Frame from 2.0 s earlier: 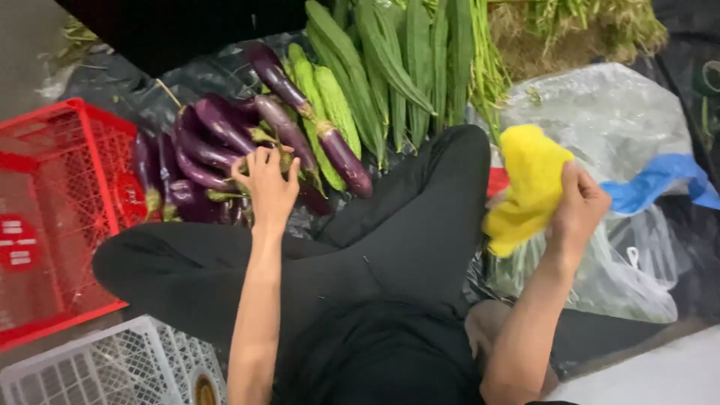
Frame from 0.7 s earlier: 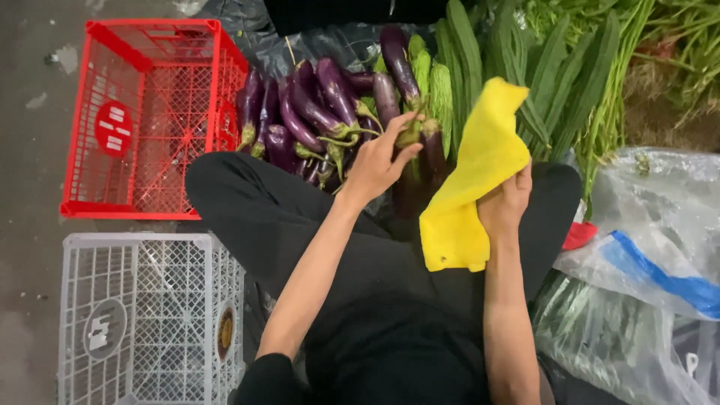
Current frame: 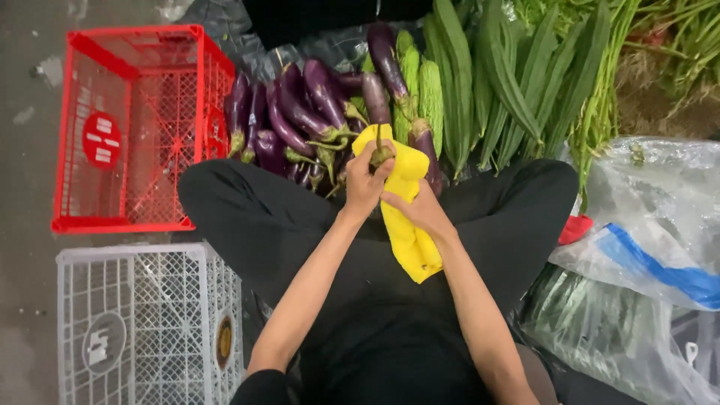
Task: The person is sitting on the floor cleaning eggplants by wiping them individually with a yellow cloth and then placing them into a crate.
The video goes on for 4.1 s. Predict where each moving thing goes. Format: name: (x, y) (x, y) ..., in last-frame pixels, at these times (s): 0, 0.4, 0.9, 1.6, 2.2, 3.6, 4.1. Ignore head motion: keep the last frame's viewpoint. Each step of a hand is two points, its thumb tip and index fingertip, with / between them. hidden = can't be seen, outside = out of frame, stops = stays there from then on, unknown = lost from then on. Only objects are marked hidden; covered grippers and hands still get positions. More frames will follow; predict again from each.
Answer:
yellow cloth: (405, 202) (407, 207) (406, 207) (424, 199) (442, 199) (460, 191) (426, 182)
long purple eggplant: (382, 163) (385, 162) (360, 164) (383, 162) (422, 180) (399, 176) hidden
left hand: (396, 158)/(396, 155) (397, 157)/(399, 151) (319, 132)/(328, 132) (351, 127)/(362, 126) (418, 170)/(425, 157) (343, 137)/(380, 146) (369, 147)/(383, 163)
right hand: (385, 199)/(392, 175) (388, 180)/(399, 191) (398, 181)/(400, 182) (428, 162)/(428, 183) (489, 162)/(481, 156) (511, 163)/(527, 159) (397, 172)/(392, 154)

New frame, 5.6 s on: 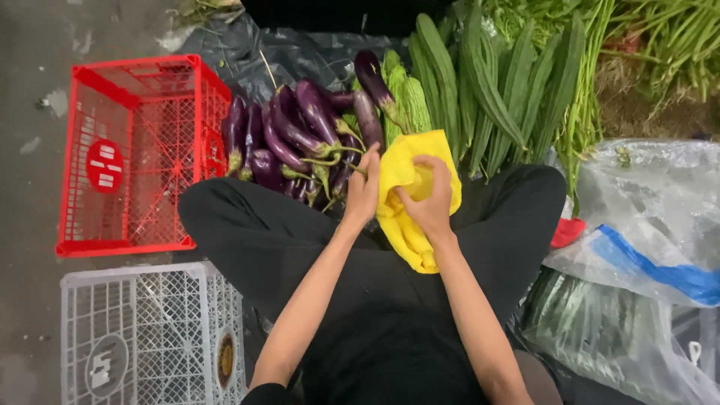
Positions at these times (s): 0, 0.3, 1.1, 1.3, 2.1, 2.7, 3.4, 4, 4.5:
yellow cloth: (416, 194) (418, 193) (413, 192) (414, 193) (408, 199) (386, 217) (381, 218) (404, 186) (391, 221)
long purple eggplant: hidden hidden hidden hidden (370, 171) (369, 162) (368, 159) (376, 203) (363, 157)
left hand: (375, 154)/(379, 143) (375, 153)/(382, 141) (371, 151)/(382, 143) (379, 182)/(393, 151) (351, 141)/(383, 146) (358, 146)/(366, 143) (344, 174)/(358, 165) (369, 160)/(383, 155) (354, 165)/(366, 156)
right hand: (395, 188)/(415, 159) (382, 193)/(391, 166) (387, 184)/(375, 182) (392, 188)/(386, 177) (424, 186)/(420, 187) (363, 207)/(359, 169) (368, 231)/(365, 187) (392, 151)/(396, 112) (360, 231)/(358, 191)

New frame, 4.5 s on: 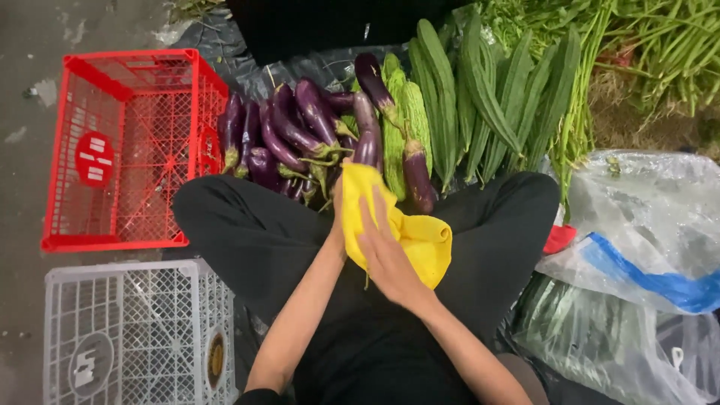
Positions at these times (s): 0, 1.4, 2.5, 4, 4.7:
yellow cloth: (394, 227) (405, 228) (405, 230) (410, 246) (404, 247)
long purple eggplant: (366, 163) hidden (376, 180) (364, 199) (365, 191)
left hand: (356, 171)/(368, 161) (351, 167)/(365, 145) (368, 167)/(370, 138) (347, 167)/(357, 179) (355, 163)/(368, 160)
right hand: (363, 237)/(362, 197) (383, 177)/(405, 141) (378, 195)/(393, 159) (382, 225)/(388, 209) (378, 215)/(387, 232)

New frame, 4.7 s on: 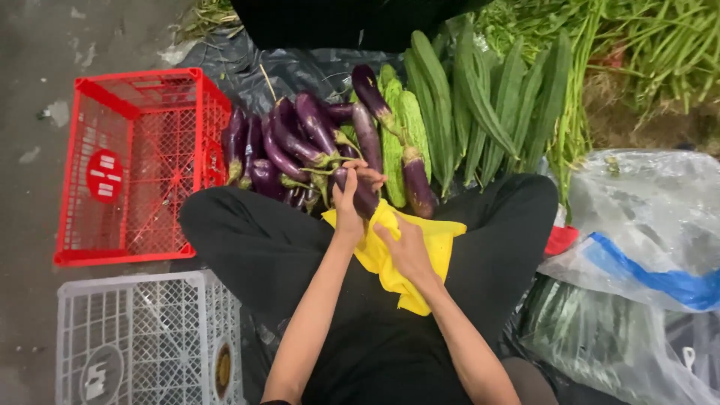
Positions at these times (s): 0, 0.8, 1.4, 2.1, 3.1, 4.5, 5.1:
yellow cloth: (399, 250) (404, 248) (402, 247) (404, 248) (460, 228) (393, 217) (384, 236)
long purple eggplant: (360, 196) (365, 186) (371, 187) (364, 189) (343, 181) (363, 242) (362, 170)
left hand: (349, 168)/(362, 166) (328, 168)/(369, 159) (372, 174)/(377, 160) (331, 164)/(376, 157) (321, 158)/(355, 154) (341, 181)/(345, 156) (382, 175)/(389, 146)
right hand: (373, 219)/(382, 236) (377, 224)/(393, 199) (407, 189)/(399, 207) (389, 210)/(400, 232) (431, 212)/(442, 219) (387, 163)/(416, 127) (347, 227)/(362, 187)

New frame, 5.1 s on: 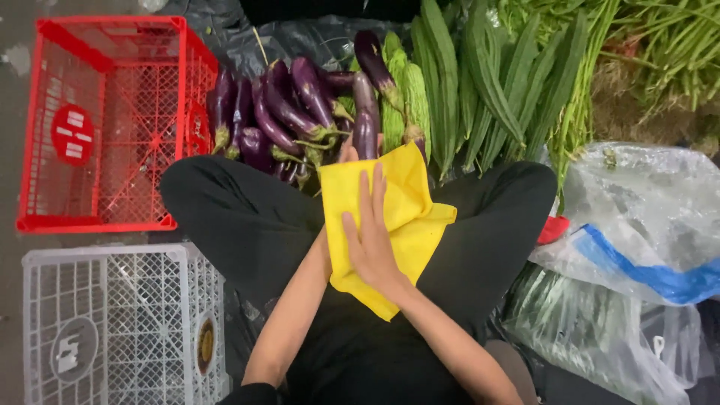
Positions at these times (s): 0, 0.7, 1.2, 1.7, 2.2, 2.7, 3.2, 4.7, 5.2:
yellow cloth: (385, 223) (394, 232) (400, 206) (398, 219) (422, 204) (421, 196) (440, 177) (392, 167) (418, 180)
long purple eggplant: (364, 152) (372, 146) (368, 210) (356, 145) (358, 173) (359, 173) (317, 167) (298, 159) (331, 165)
left hand: (386, 158)/(394, 127) (357, 159)/(356, 127) (383, 169)/(374, 135) (362, 160)/(353, 132) (386, 180)/(349, 136) (391, 170)/(358, 138) (347, 143)/(293, 129) (328, 150)/(272, 115) (346, 170)/(327, 130)
right hand: (347, 212)/(363, 169) (374, 201)/(394, 165) (390, 139)/(403, 105) (341, 240)/(389, 166) (453, 168)/(436, 144) (431, 176)/(433, 163) (503, 225)/(499, 137) (463, 168)/(469, 167) (498, 169)/(496, 171)

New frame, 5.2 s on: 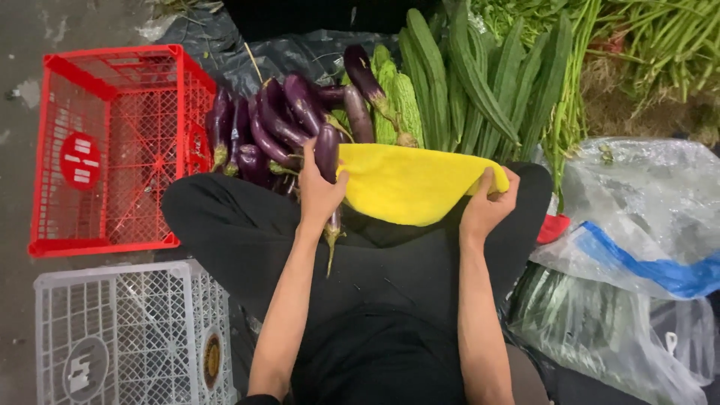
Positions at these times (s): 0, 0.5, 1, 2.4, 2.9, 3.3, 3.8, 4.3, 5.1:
yellow cloth: (414, 182) (407, 183) (410, 182) (374, 185) (377, 208) (391, 191) (383, 182) (410, 177) (417, 196)
long purple eggplant: (328, 171) (332, 171) (332, 172) (346, 199) (335, 187) (341, 194) (353, 194) (371, 206) (378, 228)
left hand: (343, 175)/(323, 137) (345, 174)/(327, 138) (345, 174)/(324, 138) (378, 207)/(342, 160) (355, 204)/(343, 169) (368, 180)/(334, 156) (365, 184)/(346, 164) (376, 187)/(378, 162) (409, 224)/(404, 199)
right hand: (493, 168)/(492, 170) (457, 181)/(483, 149) (466, 170)/(477, 161) (393, 193)/(371, 179) (404, 203)/(397, 183) (406, 180)/(427, 160) (378, 200)/(385, 167) (396, 189)/(416, 159) (399, 196)/(411, 181)

